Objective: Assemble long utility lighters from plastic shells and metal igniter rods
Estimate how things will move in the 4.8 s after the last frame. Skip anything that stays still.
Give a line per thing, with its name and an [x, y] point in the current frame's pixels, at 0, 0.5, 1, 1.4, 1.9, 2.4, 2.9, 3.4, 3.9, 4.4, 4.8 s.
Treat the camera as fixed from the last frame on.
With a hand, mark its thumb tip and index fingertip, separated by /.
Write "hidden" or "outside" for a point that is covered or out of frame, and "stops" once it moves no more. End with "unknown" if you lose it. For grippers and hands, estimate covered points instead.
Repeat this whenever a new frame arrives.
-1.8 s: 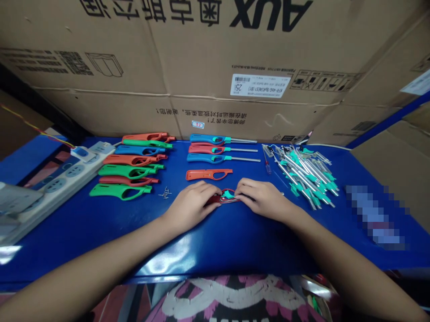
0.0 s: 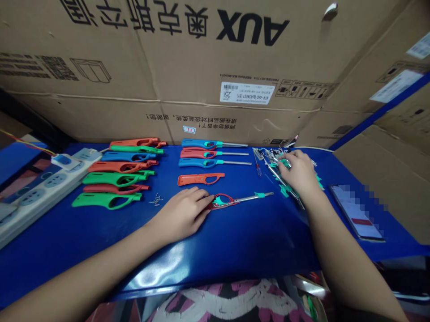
left hand: [209, 209]/[216, 200] [211, 209]/[213, 204] [210, 209]/[214, 203] [211, 210]/[216, 199] [214, 198]/[220, 196] [207, 189]/[211, 195] [208, 192]/[206, 190] [213, 196]/[215, 192] [215, 198]/[215, 194] stops
right hand: [280, 162]/[277, 160] [259, 163]/[255, 158] [259, 152]/[261, 148] [259, 149]/[261, 149] [217, 201]/[214, 205] [221, 212]/[220, 208] [224, 203]/[221, 205] [221, 196]/[223, 197] stops

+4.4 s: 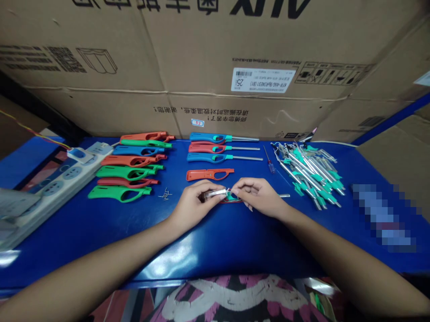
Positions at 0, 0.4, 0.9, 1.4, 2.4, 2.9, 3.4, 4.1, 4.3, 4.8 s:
left hand: [225, 196]/[226, 191] [225, 196]/[226, 192] [225, 197]/[226, 192] [225, 198]/[226, 194] [226, 200]/[227, 196] [227, 199]/[227, 197] [224, 199]/[226, 189] [214, 196]/[219, 195] stops
right hand: [232, 191]/[233, 194] [231, 190]/[233, 194] [231, 192]/[233, 195] [230, 192]/[232, 196] [230, 194]/[230, 197] [230, 193]/[230, 199] [232, 191]/[230, 194] [237, 184]/[231, 184] [235, 193]/[225, 190] [232, 199]/[220, 197]

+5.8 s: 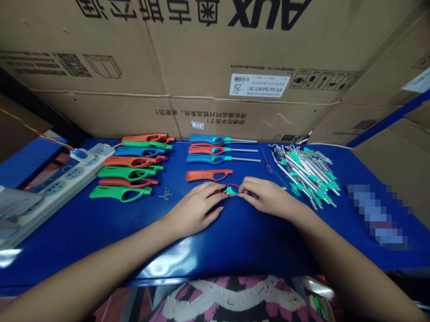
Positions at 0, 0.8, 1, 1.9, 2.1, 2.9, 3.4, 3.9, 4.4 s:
red lighter cover shell: [208, 175] [208, 175] [208, 175] [210, 175] [211, 173] [222, 190] [220, 192] [220, 190] [222, 187]
left hand: [221, 208]/[231, 198] [221, 209]/[232, 197] [221, 209]/[232, 197] [199, 180]/[202, 178] [198, 176]/[201, 178] [217, 187]/[220, 185] [214, 199]/[216, 191] [207, 198]/[214, 187] [214, 193]/[216, 186]
right hand: [242, 194]/[241, 196] [240, 195]/[240, 196] [241, 197]/[238, 195] [241, 193]/[231, 186] [243, 187]/[233, 177] [234, 195]/[229, 181] [230, 198]/[226, 185] [236, 194]/[228, 183] [239, 191]/[237, 185]

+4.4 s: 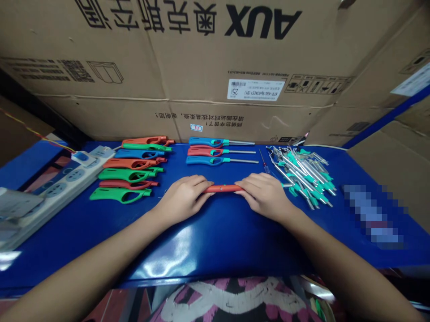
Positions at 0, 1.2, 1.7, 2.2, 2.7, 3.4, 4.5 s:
red lighter body with metal rod: [225, 190] [224, 195] [215, 180] [222, 193] [223, 195] [225, 195] [238, 206]
red lighter cover shell: [221, 188] [221, 193] [211, 180] [219, 192] [219, 194] [221, 195] [234, 207]
small red-handled screwdriver: [265, 167] [265, 167] [265, 167] [265, 167] [265, 167] [265, 167] [228, 178]
left hand: [213, 194]/[215, 187] [218, 200]/[214, 195] [207, 186]/[201, 184] [214, 198]/[211, 192] [217, 199]/[213, 196] [217, 203]/[219, 191] [220, 219]/[229, 207]
right hand: [237, 192]/[235, 186] [231, 196]/[229, 192] [253, 178]/[251, 173] [237, 194]/[236, 191] [237, 195]/[237, 194] [238, 195]/[241, 195] [237, 180]/[229, 172]

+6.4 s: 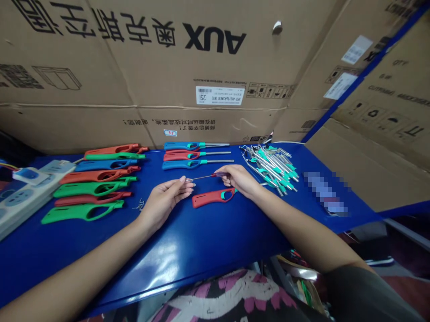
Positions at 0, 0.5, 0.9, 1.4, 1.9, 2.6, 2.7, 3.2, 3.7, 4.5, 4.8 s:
red lighter body with metal rod: [217, 197] [217, 197] [217, 197] [217, 197] [217, 197] [209, 197] [211, 198] [209, 207] [207, 208] [210, 207] [211, 207]
red lighter cover shell: [213, 198] [213, 198] [213, 198] [213, 198] [213, 198] [205, 196] [207, 198] [206, 207] stops
small red-handled screwdriver: [214, 176] [213, 171] [218, 174] [220, 173] [216, 190] [210, 187] [212, 185] [205, 191] [203, 195] [201, 191] [203, 187]
tiny screw: [190, 181] [192, 184] [201, 192] [200, 193] [208, 210] hidden hidden hidden hidden hidden hidden
left hand: [188, 178]/[190, 181] [193, 183]/[194, 186] [203, 197]/[203, 198] [203, 198]/[202, 198] [210, 214]/[210, 214] [208, 215]/[206, 190] [203, 210]/[206, 190] [207, 215]/[211, 204] [207, 216]/[208, 210] [207, 216]/[210, 206] [207, 217]/[211, 204]
right hand: [221, 170]/[215, 174] [219, 163]/[219, 165] [226, 159]/[225, 167] [226, 158]/[225, 166] [216, 181]/[218, 171] [213, 190]/[213, 169] [214, 186]/[215, 166] [207, 195]/[201, 175] [206, 199]/[192, 181] [206, 191]/[189, 174] [203, 192]/[193, 180]

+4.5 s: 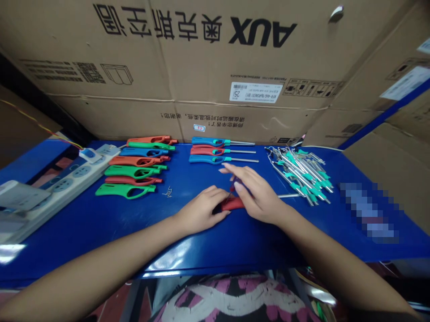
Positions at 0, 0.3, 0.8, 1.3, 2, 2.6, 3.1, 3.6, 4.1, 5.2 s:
red lighter body with metal rod: [232, 204] [233, 203] [233, 204] [231, 205] [232, 204] [233, 204] [232, 204] [231, 205] [231, 205] [218, 181]
red lighter cover shell: [230, 204] [231, 203] [231, 204] [230, 205] [231, 204] [231, 204] [230, 204] [230, 205] [229, 205] [212, 180]
small red-handled screwdriver: [234, 186] [235, 183] [233, 185] hidden hidden hidden hidden hidden hidden [279, 156]
left hand: [230, 212]/[233, 203] [229, 213]/[234, 201] [229, 212]/[234, 202] [229, 212]/[233, 205] [228, 211]/[233, 204] [230, 212]/[235, 202] [230, 212]/[232, 204] [229, 212]/[234, 205] [229, 211]/[232, 206] [199, 184]/[205, 180]
right hand: [236, 187]/[222, 168] [232, 188]/[224, 175] [235, 186]/[223, 175] [228, 195]/[221, 183] [227, 194]/[223, 184] [233, 190]/[223, 183] [230, 192]/[222, 184] [233, 194]/[223, 192] [235, 198]/[220, 200] [281, 155]/[279, 154]

